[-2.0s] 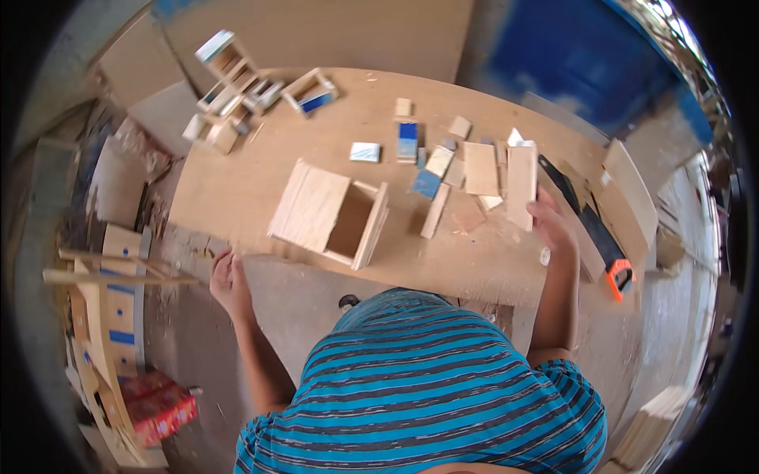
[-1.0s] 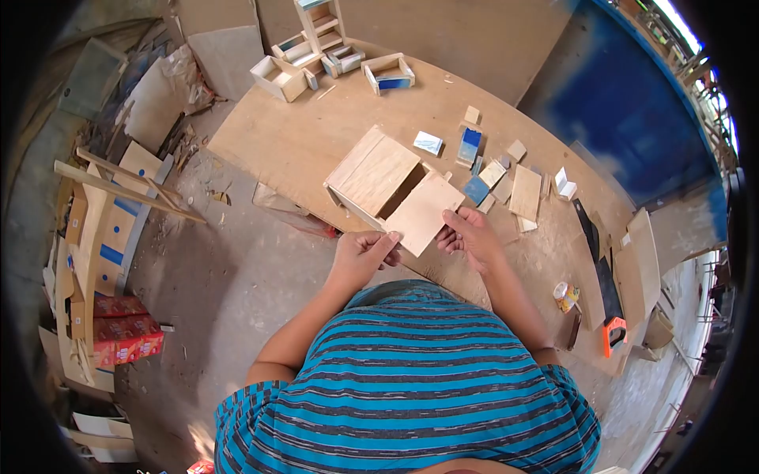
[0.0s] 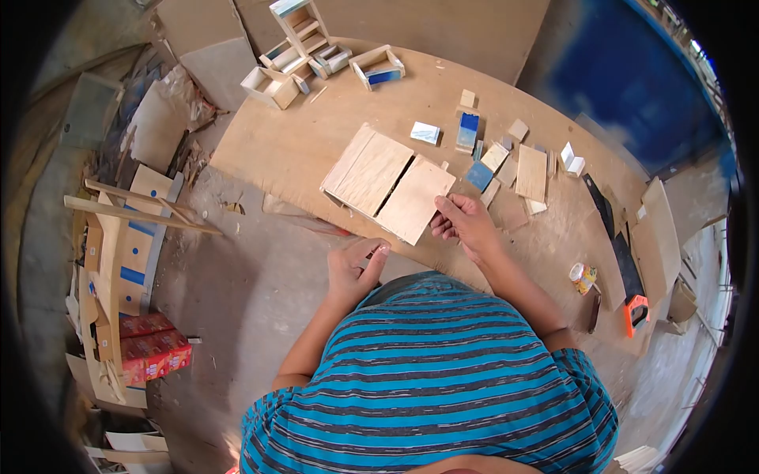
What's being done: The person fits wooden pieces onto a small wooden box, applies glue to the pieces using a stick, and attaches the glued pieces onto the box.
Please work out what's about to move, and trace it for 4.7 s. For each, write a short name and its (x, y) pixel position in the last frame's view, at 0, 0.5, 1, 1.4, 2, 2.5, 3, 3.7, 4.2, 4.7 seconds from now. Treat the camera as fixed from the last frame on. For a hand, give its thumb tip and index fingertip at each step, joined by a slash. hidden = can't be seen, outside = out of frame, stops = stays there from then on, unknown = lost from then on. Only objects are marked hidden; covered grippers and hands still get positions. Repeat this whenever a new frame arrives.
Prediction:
thin plywood panel: (415, 199) (416, 194) (553, 247) (572, 233) stops
narrow wooden strip: (490, 192) (490, 192) (490, 192) (490, 192) (495, 184) (428, 254) (434, 227) (413, 203) stops
left hand: (385, 248)/(384, 246) (390, 249)/(389, 246) (356, 235)/(357, 223) (340, 216)/(339, 201) (339, 229)/(341, 216) (422, 259)/(426, 236) (407, 245)/(404, 241) (399, 234)/(402, 253) (395, 228)/(390, 246) (393, 227)/(390, 243)
right hand: (438, 197)/(435, 213) (438, 192)/(434, 208) (559, 233)/(563, 240) (561, 196)/(573, 184) (497, 197)/(501, 184) (438, 255)/(450, 241) (465, 230)/(453, 221) (438, 189)/(447, 187) (445, 187)/(426, 172) (446, 177)/(426, 164)

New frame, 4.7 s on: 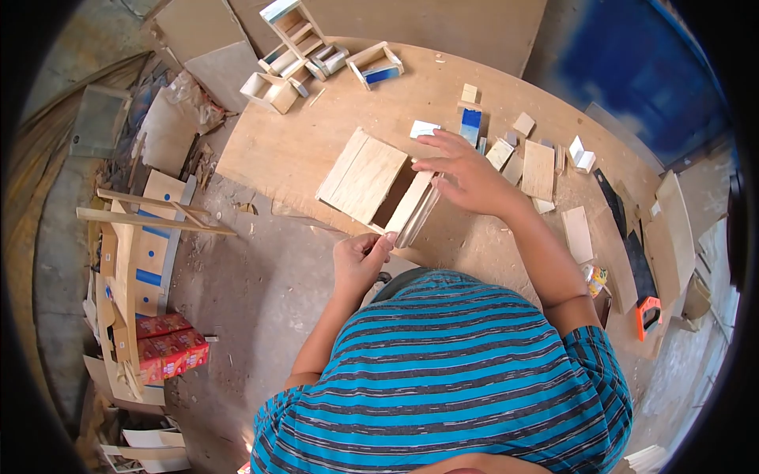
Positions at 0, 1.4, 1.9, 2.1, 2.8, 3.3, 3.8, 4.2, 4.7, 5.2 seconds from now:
narrow wooden strip: (409, 203) (530, 252) stops
pale rectangular wooden board: (538, 171) (537, 168) (554, 195) (506, 212) (498, 210) (510, 192) (410, 124) (364, 151) (337, 150) (354, 142)
wide grained wooden panel: (363, 175) (363, 175) (363, 175) (363, 175) (375, 164) (277, 149) (285, 160) (285, 169) stops
left hand: (389, 234)/(387, 249) (328, 213)/(321, 195) (426, 247)/(427, 216) (397, 206)/(379, 160) (385, 199)/(349, 134) (305, 167)/(241, 135) (301, 174)/(261, 149) (294, 166)/(258, 149) (348, 188)/(309, 137) (360, 175)/(325, 137)
right hand: (442, 181)/(420, 168) (523, 194)/(544, 167) (588, 192)/(573, 187) (533, 195)/(526, 196) (520, 199)/(516, 195) (542, 184)/(531, 173) (450, 126)/(437, 117) (401, 136)/(382, 137) (368, 134)/(333, 101) (378, 140)/(369, 120)

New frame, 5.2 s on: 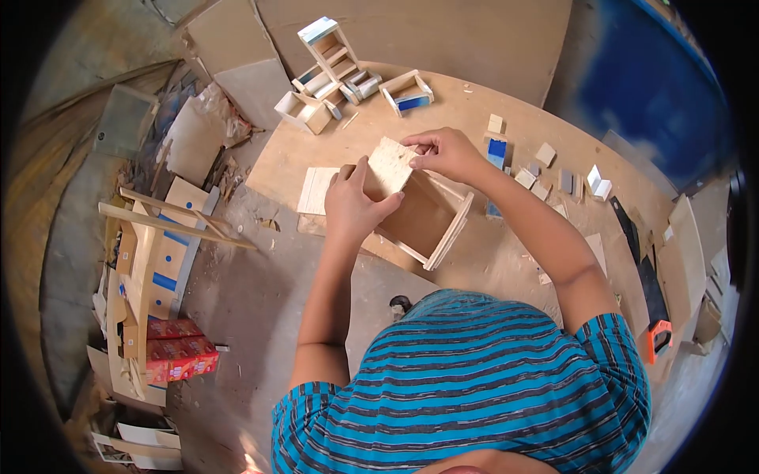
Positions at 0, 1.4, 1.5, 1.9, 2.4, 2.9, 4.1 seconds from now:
pale rectangular wooden board: (390, 167) (389, 195) (389, 195) (389, 194) (389, 195) (388, 194) hidden
left hand: (396, 198)/(364, 160) (357, 229)/(348, 213) (356, 228)/(348, 212) (346, 226)/(345, 210) (349, 227)/(348, 211) (356, 227)/(353, 207) (382, 198)/(365, 159)
right hand: (414, 166)/(405, 147) (424, 176)/(413, 162) (424, 175)/(414, 162) (427, 166)/(417, 160) (426, 167)/(417, 162) (430, 167)/(419, 162) (680, 327)/(677, 328)

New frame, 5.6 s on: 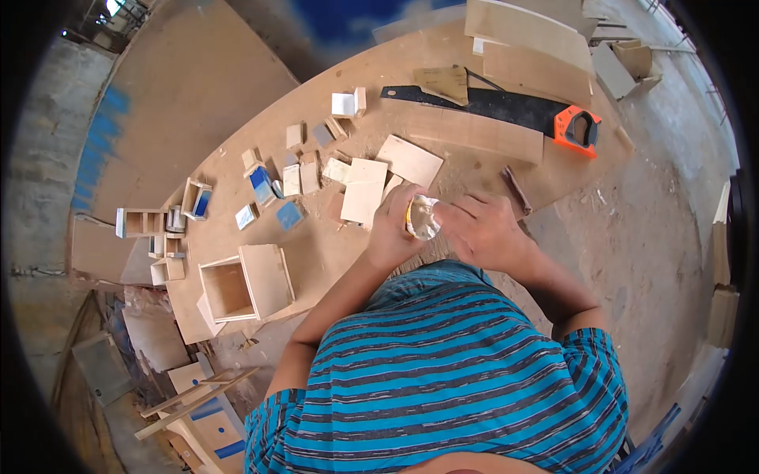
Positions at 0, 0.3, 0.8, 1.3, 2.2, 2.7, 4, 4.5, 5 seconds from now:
pale rectangular wooden board: (364, 191) (364, 191) (364, 191) (364, 191) (364, 191) (364, 191) (373, 172) (409, 165) (411, 170)
yellow glue pouch: (421, 218) (397, 236) (356, 293) (382, 320) (454, 231) (467, 198) (454, 163) stops
thin glue applicator stick: hidden (417, 239) (362, 304) (408, 321) (520, 220) (508, 175) (454, 125) (441, 123) (437, 135)
left hand: (436, 221)/(423, 187) (416, 237)/(397, 206) (377, 281)/(346, 269) (397, 305)/(376, 300) (474, 228)/(455, 203) (481, 198)/(463, 172) (390, 196)/(342, 160) (425, 196)/(365, 140) (429, 202)/(359, 148)
right hand: (450, 226)/(441, 212) (431, 245)/(427, 232) (378, 297)/(376, 294) (432, 292)/(424, 303) (535, 188)/(525, 209) (518, 150)/(513, 165) (489, 105)/(477, 109) (476, 104)/(461, 105) (474, 135)/(461, 130)

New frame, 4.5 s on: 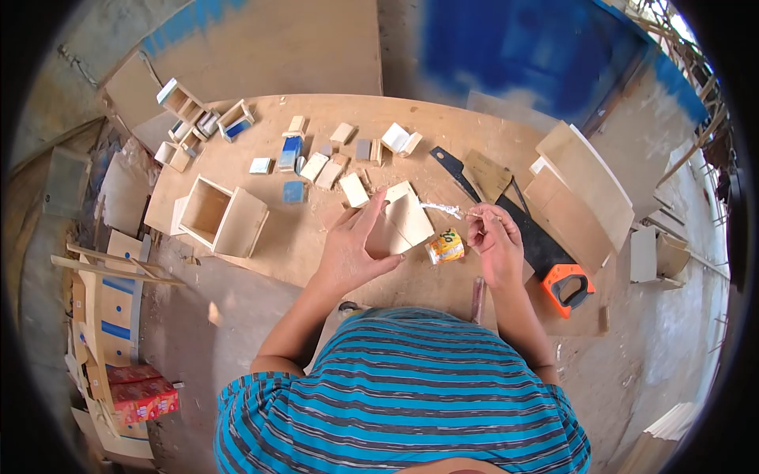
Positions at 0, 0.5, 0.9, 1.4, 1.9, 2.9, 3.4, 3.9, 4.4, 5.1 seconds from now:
pale rectangular wooden board: (402, 225) (399, 231) (396, 224) (396, 220) (388, 206) (365, 210) (380, 216) (385, 218) (379, 216) (376, 216)
thin glue applicator stick: (451, 211) (439, 218) (444, 238) (454, 233) (446, 244) (421, 244) (426, 227) (418, 243) (436, 251) (442, 241)
left hand: (397, 257)/(381, 185) (396, 263)/(372, 187) (395, 258)/(365, 180) (392, 255)/(373, 178) (391, 243)/(353, 168) (360, 209)/(364, 199) (375, 214)/(382, 205) (378, 216)/(384, 208) (373, 212)/(378, 202) (372, 216)/(372, 198)
right hand: (489, 215)/(476, 208) (467, 238)/(461, 228) (459, 263)/(457, 249) (481, 256)/(477, 246) (478, 275)/(472, 268) (461, 248)/(447, 243) (462, 249)/(451, 234) (447, 263)/(438, 251) (465, 265)/(457, 253) (473, 263)/(467, 245)

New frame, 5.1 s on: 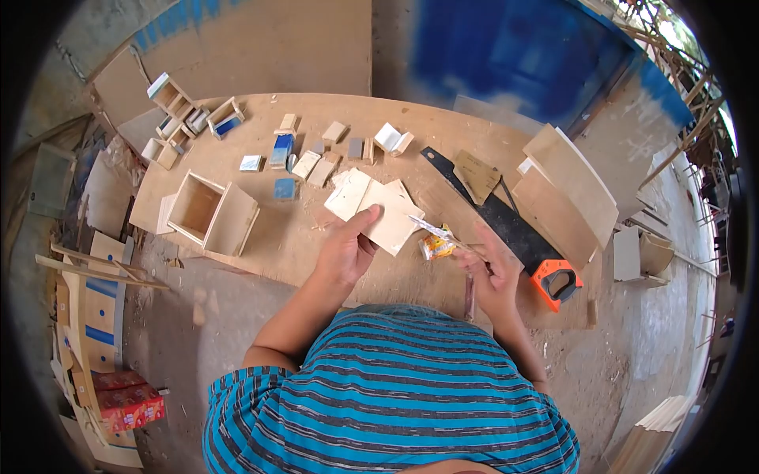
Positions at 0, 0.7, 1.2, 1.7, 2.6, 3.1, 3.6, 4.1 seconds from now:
pale rectangular wooden board: (375, 211) (376, 207) (389, 217) (382, 214) (400, 244) (404, 246) (400, 243) (400, 225)
thin glue applicator stick: (441, 233) (450, 229) (435, 237) (465, 236) (445, 252) (443, 257) (462, 258) (461, 243)
left hand: (372, 209)/(371, 193) (373, 204)/(374, 192) (389, 215)/(389, 195) (377, 210)/(379, 197) (399, 241)/(405, 234) (404, 247)/(407, 233) (402, 242)/(406, 228) (397, 218)/(402, 213)
right hand: (471, 254)/(465, 237) (478, 253)/(474, 235) (462, 246)/(449, 241) (492, 253)/(486, 244) (458, 261)/(455, 254) (456, 255)/(456, 254) (485, 248)/(480, 254) (487, 252)/(479, 245)

